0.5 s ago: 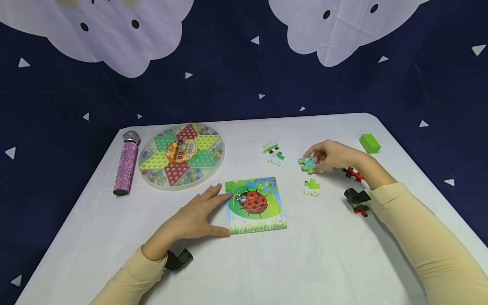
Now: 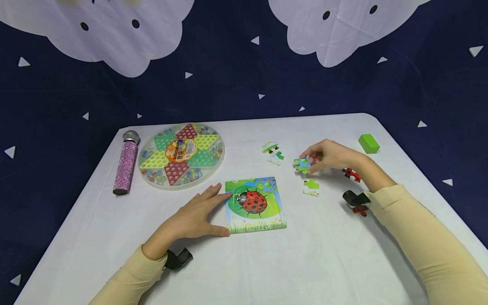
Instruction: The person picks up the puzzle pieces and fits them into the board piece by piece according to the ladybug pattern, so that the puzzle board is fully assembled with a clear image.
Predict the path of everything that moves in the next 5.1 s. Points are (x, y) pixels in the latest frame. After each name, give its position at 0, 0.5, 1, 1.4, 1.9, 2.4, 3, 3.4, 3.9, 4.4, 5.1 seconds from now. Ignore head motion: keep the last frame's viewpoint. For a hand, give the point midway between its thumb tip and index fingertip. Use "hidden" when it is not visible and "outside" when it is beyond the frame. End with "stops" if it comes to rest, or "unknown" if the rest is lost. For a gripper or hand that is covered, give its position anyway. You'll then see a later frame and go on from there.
blue and green leaf puzzle piece: (302, 165) (293, 168) (282, 175) (273, 183) (267, 186) stops
right hand: (305, 167) (296, 171) (285, 176) (278, 184) (270, 189) (268, 190) (266, 191) (261, 190) (256, 192) (257, 191) (286, 169)

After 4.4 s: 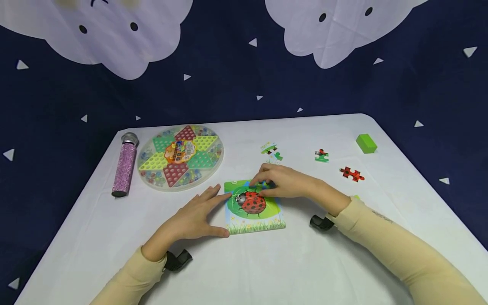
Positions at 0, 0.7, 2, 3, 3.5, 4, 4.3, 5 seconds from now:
green ladybug-head puzzle piece: (322, 155) (322, 155) (322, 156) (316, 158) (314, 160) stops
right hand: (256, 191) (285, 170) (325, 157) (316, 160) (316, 163) stops

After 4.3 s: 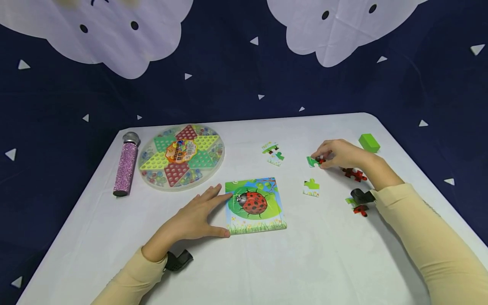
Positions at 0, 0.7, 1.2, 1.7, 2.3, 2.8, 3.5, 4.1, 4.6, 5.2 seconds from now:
green ladybug-head puzzle piece: (315, 160) (315, 162) (298, 165) (275, 179) (251, 201) (242, 203) (240, 203) stops
right hand: (317, 164) (316, 164) (300, 166) (277, 180) (253, 202) (240, 208) stops

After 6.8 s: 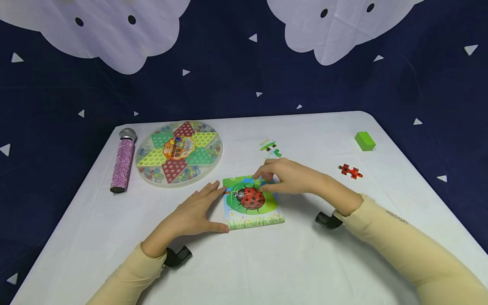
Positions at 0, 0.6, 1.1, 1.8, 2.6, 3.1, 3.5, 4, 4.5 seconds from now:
right hand: (258, 185) (293, 172) (317, 169) (350, 172) (354, 181) (354, 174) (354, 172) (352, 170) (349, 164)

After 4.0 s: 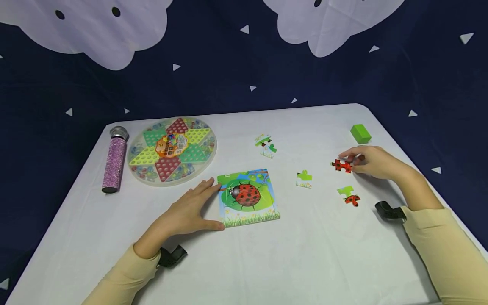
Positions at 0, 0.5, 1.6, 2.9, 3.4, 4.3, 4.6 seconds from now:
red black-spotted puzzle piece: (342, 165) (340, 165) (340, 162) (337, 164) (327, 163) (293, 169) (282, 173)
right hand: (348, 164) (345, 158) (337, 164) (336, 166) (329, 165) (296, 170) (285, 174)

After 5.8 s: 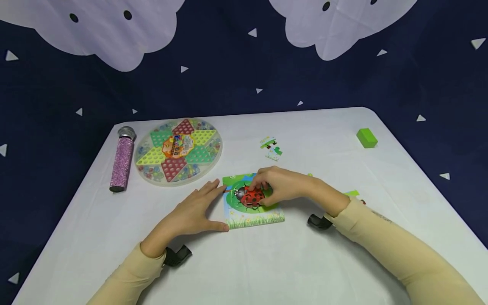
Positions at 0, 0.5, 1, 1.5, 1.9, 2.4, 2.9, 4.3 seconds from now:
right hand: (256, 199) (253, 200) (253, 200) (252, 201) (252, 201) (268, 187) (288, 177) (337, 194)

